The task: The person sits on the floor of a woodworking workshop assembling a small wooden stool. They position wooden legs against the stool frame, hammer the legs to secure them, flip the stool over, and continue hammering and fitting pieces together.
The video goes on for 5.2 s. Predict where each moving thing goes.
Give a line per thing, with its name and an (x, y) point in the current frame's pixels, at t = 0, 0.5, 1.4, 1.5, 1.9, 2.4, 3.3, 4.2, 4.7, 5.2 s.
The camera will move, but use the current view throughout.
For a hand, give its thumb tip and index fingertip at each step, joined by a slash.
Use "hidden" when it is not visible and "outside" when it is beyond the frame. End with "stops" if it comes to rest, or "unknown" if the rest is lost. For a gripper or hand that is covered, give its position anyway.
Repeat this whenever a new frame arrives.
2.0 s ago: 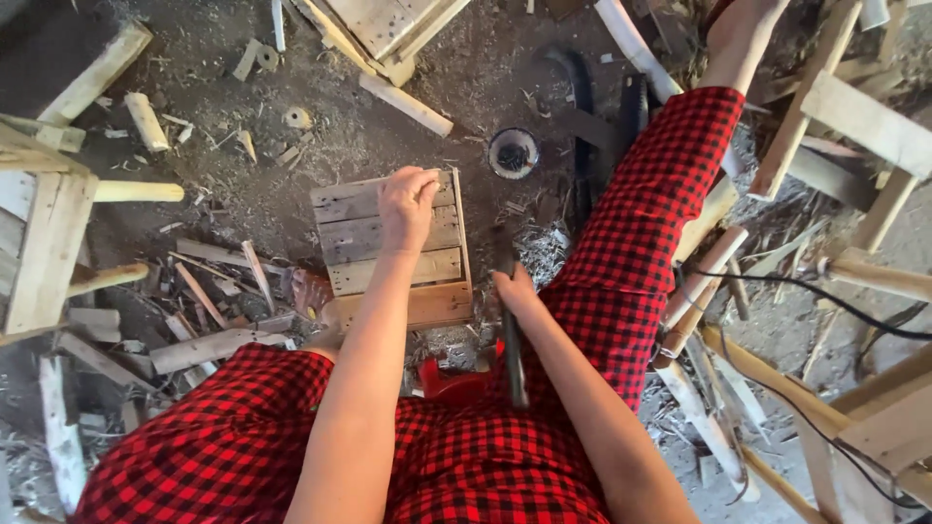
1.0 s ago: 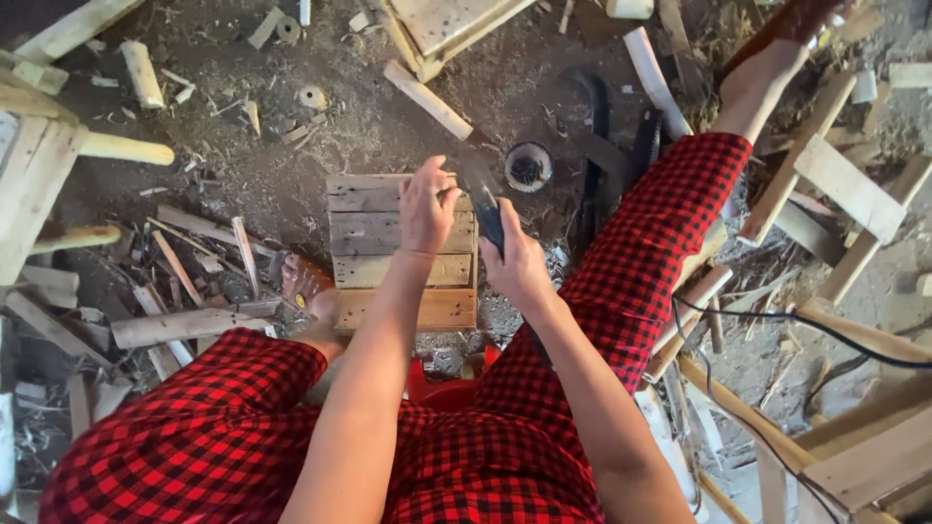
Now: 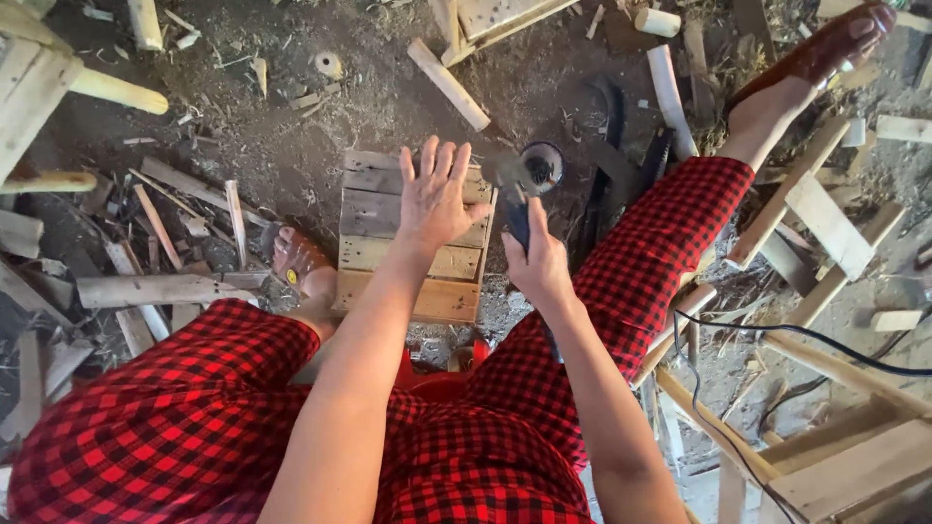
small wooden stool: (414, 237) (418, 236) (417, 239) (417, 243) (418, 239) (417, 238) (417, 242) (429, 256) (431, 318) (438, 348)
black-handled claw hammer: (524, 245) (536, 240) (513, 249) (516, 253) (518, 249) (521, 249) (521, 259) (517, 364) stops
left hand: (492, 211)/(465, 147) (491, 229)/(464, 146) (493, 232)/(465, 150) (491, 231)/(466, 152) (493, 234)/(464, 152) (493, 234)/(465, 151) (492, 231)/(466, 154) (440, 205)/(435, 164) (386, 326)/(390, 330) (394, 447)/(395, 418)
right hand: (508, 234)/(529, 193) (508, 230)/(530, 189) (491, 248)/(515, 217) (497, 238)/(520, 197) (505, 256)/(524, 232) (511, 256)/(528, 242) (504, 249)/(525, 204) (481, 323)/(479, 279) (485, 384)/(483, 367) (492, 451)/(491, 343)

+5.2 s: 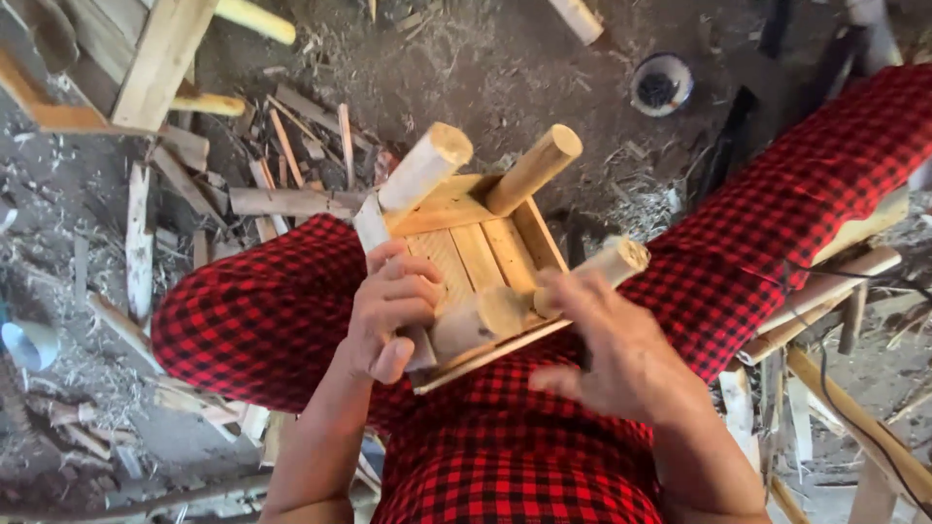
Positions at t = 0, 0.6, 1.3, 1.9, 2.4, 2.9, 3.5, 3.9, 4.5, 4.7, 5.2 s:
small wooden stool: (473, 269) (457, 286) (479, 170) (484, 171) (496, 183) (495, 177) (533, 153) (514, 129) (512, 128) (526, 131) (517, 141)
left hand: (407, 351)/(427, 333) (390, 341)/(409, 353) (401, 111)/(414, 129) (533, 90)/(517, 54) (514, 78)/(496, 72) (528, 122)/(525, 78) (566, 64)/(565, 41) (559, 75)/(547, 25) (560, 67)/(541, 30) (551, 64)/(557, 42) (593, 169)/(603, 168)
right hand: (524, 388)/(536, 276) (496, 330)/(478, 298) (573, 116)/(569, 74) (512, 206)/(518, 136) (518, 200)/(520, 131) (550, 117)/(560, 84) (610, 79)/(611, 67) (688, 93)/(687, 83) (671, 95)/(673, 88) (667, 104)/(666, 93) (595, 169)/(601, 140)

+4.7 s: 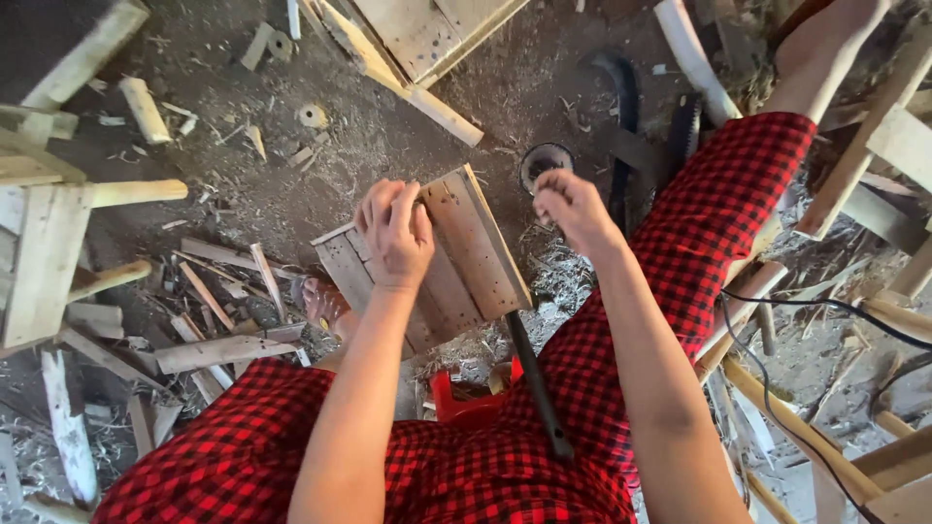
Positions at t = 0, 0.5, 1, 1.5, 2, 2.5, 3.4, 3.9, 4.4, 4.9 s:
small wooden stool: (425, 259) (420, 271) (420, 271) (420, 271) (420, 271) (417, 268) (440, 280) (435, 287) (433, 288) (431, 294)
black-handled claw hammer: (534, 378) (534, 378) (532, 384) (544, 360) (621, 365) (567, 329) (581, 331) (555, 313) (532, 293) (536, 291)
small metal nail: hidden (498, 267) hidden hidden hidden hidden (465, 213) (478, 218) stops
left hand: (426, 204)/(425, 185) (492, 286)/(500, 283) (434, 243)/(440, 247) (441, 198)/(439, 192) (433, 183)/(433, 182) (407, 184)/(413, 181) (472, 212)/(472, 213) (482, 216)/(479, 218) (482, 212)/(475, 213) (472, 218)/(464, 209)
right hand: (538, 195)/(534, 186) (495, 281)/(492, 254) (501, 316)/(514, 297) (512, 346)/(517, 315) (598, 316)/(602, 285) (547, 290)/(550, 281) (549, 300)/(564, 270) (521, 287)/(542, 250) (508, 281)/(531, 243) (512, 277)/(533, 234)

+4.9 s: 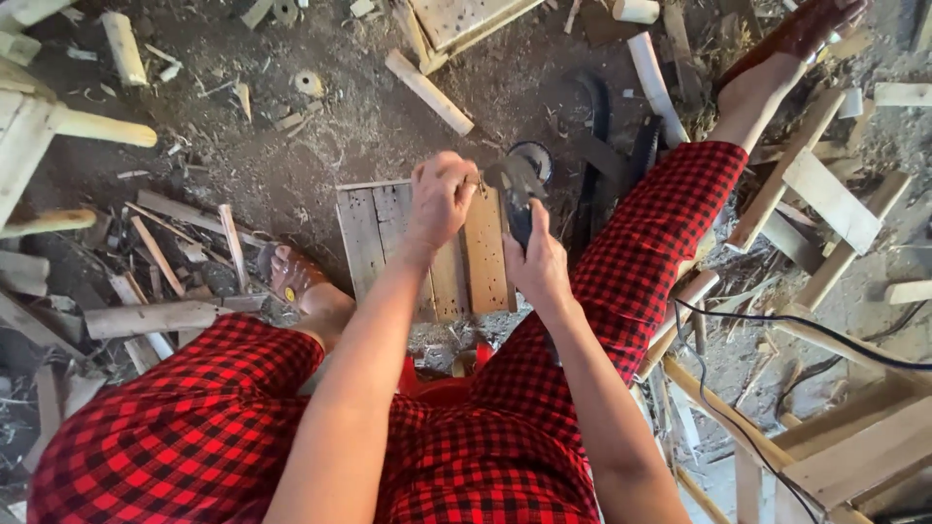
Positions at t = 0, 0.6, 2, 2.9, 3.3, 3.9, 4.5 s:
black-handled claw hammer: (532, 250) (515, 251) (502, 258) (526, 266) (577, 271) (502, 260) (511, 256)
left hand: (475, 185)/(470, 174) (482, 231)/(458, 176) stops
right hand: (508, 239)/(532, 202) (500, 233)/(521, 190) (496, 235)/(514, 188) (532, 259)/(549, 236) (555, 274)/(581, 245) (520, 253)/(530, 226) (509, 249)/(532, 212)

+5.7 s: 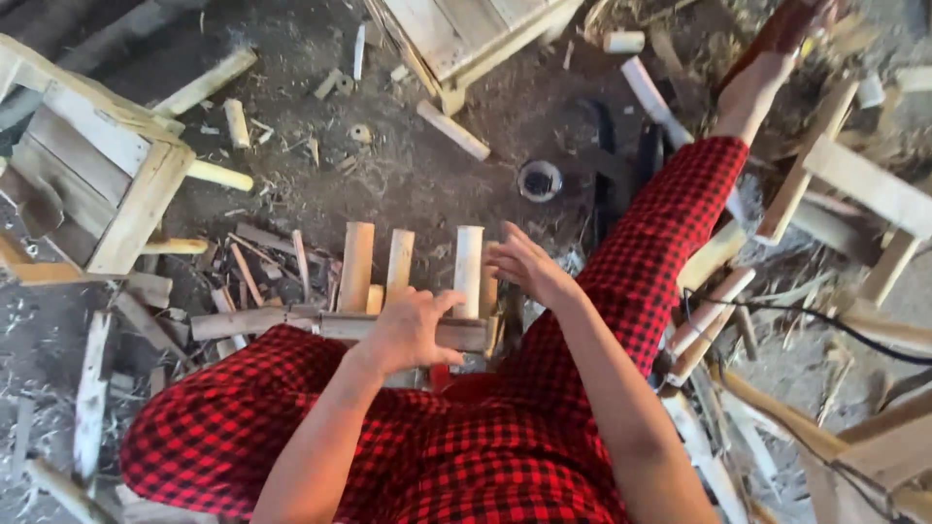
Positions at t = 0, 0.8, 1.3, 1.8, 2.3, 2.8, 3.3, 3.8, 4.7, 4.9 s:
small wooden stool: (411, 298) (433, 315) (428, 314) (443, 299) (454, 288) (452, 257) (427, 213) (430, 203) (383, 173) (381, 168)
left hand: (455, 362)/(460, 304) (382, 379)/(360, 345) (361, 394)/(347, 340) (431, 383)/(422, 296) (451, 369)/(431, 326) (366, 248)/(359, 241) (378, 207)/(366, 207) (378, 196)/(362, 207) (333, 201)/(330, 217) (336, 204)/(332, 223)
right hand: (510, 240)/(505, 223) (522, 289)/(507, 277) (495, 253)/(482, 260) (456, 263)/(452, 252) (441, 253)/(445, 218) (538, 191)/(520, 178) (470, 171)/(482, 161) (478, 173)/(485, 160) (468, 181)/(461, 164) (492, 228)/(498, 207)

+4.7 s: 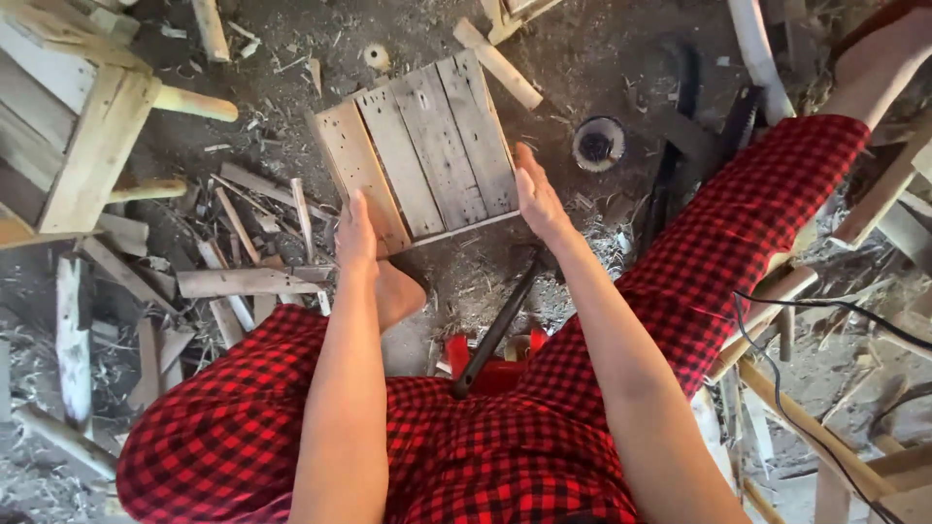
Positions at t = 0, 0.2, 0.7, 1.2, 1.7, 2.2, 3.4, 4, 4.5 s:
small wooden stool: (418, 154) (417, 153) (442, 159) (418, 137) (415, 132) (465, 160) (434, 195) (479, 192) (479, 192)
small flat wood piece: hidden hidden hidden hidden hidden hidden (602, 225) (519, 232) (450, 259)
left hand: (358, 192)/(353, 201) (362, 199)/(356, 211) (499, 221)/(490, 170) (431, 223)/(445, 181) (410, 214)/(425, 164) (402, 176)/(412, 131) (386, 205)/(372, 205) (404, 200)/(409, 189) (452, 261)/(462, 252)
right hand: (521, 172)/(513, 145) (541, 224)/(550, 195) (535, 255)/(538, 228) (531, 265)/(527, 243) (536, 264)/(531, 241) (532, 267)/(529, 243) (611, 233)/(611, 207) (527, 247)/(523, 242) (512, 284)/(509, 263)

